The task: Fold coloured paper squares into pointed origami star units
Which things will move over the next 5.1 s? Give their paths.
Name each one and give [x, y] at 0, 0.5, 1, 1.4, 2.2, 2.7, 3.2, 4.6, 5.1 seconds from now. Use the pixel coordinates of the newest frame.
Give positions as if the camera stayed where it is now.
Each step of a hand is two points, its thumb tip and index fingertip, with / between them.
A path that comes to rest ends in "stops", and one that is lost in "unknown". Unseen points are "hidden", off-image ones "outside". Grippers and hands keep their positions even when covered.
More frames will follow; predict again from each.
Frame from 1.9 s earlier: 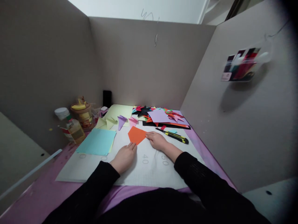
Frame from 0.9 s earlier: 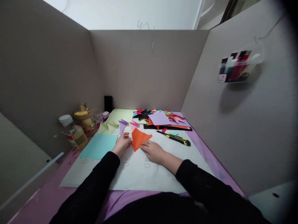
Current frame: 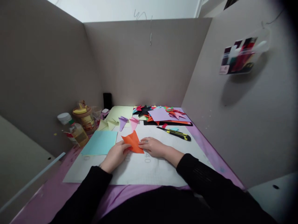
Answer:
left hand: [130, 151]/[133, 147] [132, 146]/[131, 148] [135, 142]/[132, 143] [135, 141]/[132, 142] [135, 141]/[132, 142] [135, 141]/[132, 142] [135, 141]/[131, 142] [138, 151]/[142, 142] unknown
right hand: [144, 149]/[138, 148] [147, 152]/[142, 154] [148, 151]/[140, 150] [146, 153]/[141, 154] [150, 152]/[143, 154] [147, 154]/[143, 156] [146, 158]/[144, 158] [148, 158]/[142, 156] [153, 152]/[145, 153]

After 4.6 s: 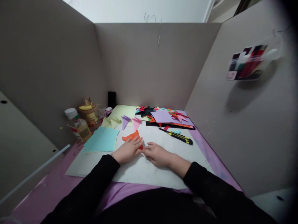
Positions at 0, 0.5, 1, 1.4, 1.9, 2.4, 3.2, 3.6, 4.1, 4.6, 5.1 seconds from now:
orange folded origami paper: [135, 138] [135, 139] [136, 139] [136, 144] [143, 125] [142, 127] [139, 125] [141, 126] [139, 124] stops
right hand: [149, 158]/[143, 156] [154, 152]/[147, 152] [142, 140]/[144, 137] [137, 143]/[138, 142] [144, 131]/[145, 130] [141, 137]/[145, 140] [144, 134]/[145, 134] [145, 134]/[143, 134] [145, 133]/[145, 134] [144, 134]/[144, 134] [145, 132]/[147, 131]

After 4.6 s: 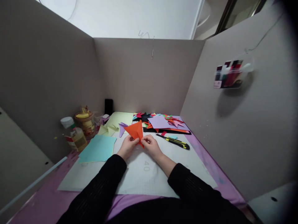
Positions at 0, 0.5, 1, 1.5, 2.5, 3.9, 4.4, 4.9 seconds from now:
orange folded origami paper: [136, 131] [135, 132] [133, 130] [138, 132] [150, 134] [149, 131] [153, 130] [148, 131]
left hand: [140, 139]/[139, 136] [141, 139]/[140, 138] [139, 137]/[137, 135] [141, 139]/[139, 134] [140, 138]/[141, 140] [142, 140]/[139, 139] [143, 143]/[143, 145] [144, 143]/[142, 145]
right hand: [142, 141]/[142, 141] [143, 139]/[145, 138] [140, 143]/[144, 139] [143, 140]/[144, 139] [145, 138]/[145, 138] [144, 138]/[144, 138] [147, 136]/[149, 139] [144, 137]/[146, 140]

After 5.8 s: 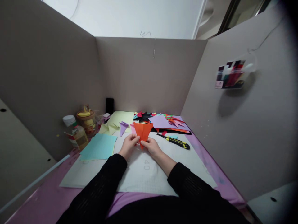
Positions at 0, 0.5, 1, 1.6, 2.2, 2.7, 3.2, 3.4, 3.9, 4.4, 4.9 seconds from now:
orange folded origami paper: [143, 132] [139, 134] [138, 132] [143, 143] [144, 144] [143, 140] [144, 131] [145, 131] [147, 129] [140, 143] [140, 142]
left hand: [140, 137]/[138, 140] [129, 130]/[129, 132] [127, 128]/[125, 126] [138, 140]/[136, 138] [137, 147]/[142, 141] [138, 145]/[142, 139] [138, 138]/[137, 138] [138, 137]/[136, 138] [134, 133]/[129, 132] [141, 141]/[137, 130] [140, 138]/[137, 133]
right hand: [141, 141]/[140, 141] [141, 145]/[141, 146] [147, 137]/[146, 138] [150, 136]/[151, 132] [148, 142]/[144, 139] [146, 142]/[145, 140] [148, 136]/[148, 136] [148, 135]/[149, 135] [152, 133]/[156, 133] [144, 140]/[147, 139] [143, 139]/[146, 142]

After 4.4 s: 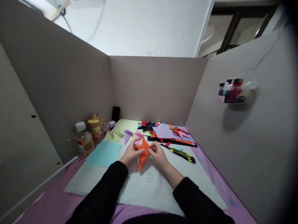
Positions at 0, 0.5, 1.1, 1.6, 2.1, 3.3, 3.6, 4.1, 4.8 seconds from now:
orange folded origami paper: [143, 152] [143, 151] [140, 149] [138, 146] [148, 153] [149, 158] [147, 157] [148, 146] [150, 147]
left hand: [145, 150]/[141, 139] [144, 147]/[141, 142] [141, 144]/[138, 141] [138, 142]/[135, 140] [146, 149]/[144, 145] [139, 142]/[139, 144] [142, 146]/[141, 146] [140, 145]/[139, 141] [141, 144]/[141, 143]
right hand: [148, 149]/[151, 148] [147, 149]/[149, 151] [143, 153]/[146, 157] [146, 149]/[150, 153] [151, 146]/[153, 150] [150, 150]/[153, 152] [148, 150]/[150, 147] [152, 145]/[151, 141] [154, 142]/[153, 145]

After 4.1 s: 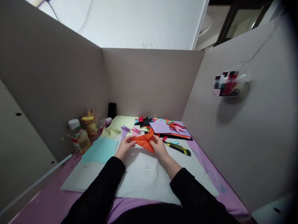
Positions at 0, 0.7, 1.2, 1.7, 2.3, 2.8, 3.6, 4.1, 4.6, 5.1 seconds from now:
orange folded origami paper: [145, 141] [147, 142] [143, 136] [144, 140] [144, 147] [144, 149] [144, 149] [146, 150] [146, 147] [145, 137]
left hand: [137, 141]/[136, 137] [137, 140]/[138, 139] [133, 137]/[133, 135] [137, 140]/[138, 138] [140, 146]/[142, 144] [140, 146]/[143, 145] [140, 147]/[143, 145] [144, 148]/[145, 147] [143, 146]/[143, 145] [143, 144]/[143, 141]
right hand: [149, 141]/[148, 136] [151, 137]/[150, 140] [152, 137]/[151, 136] [149, 144]/[149, 139] [147, 145]/[145, 146] [147, 145]/[145, 146] [148, 146]/[146, 147] [148, 145]/[146, 147] [148, 142]/[146, 142] [146, 142]/[144, 141]

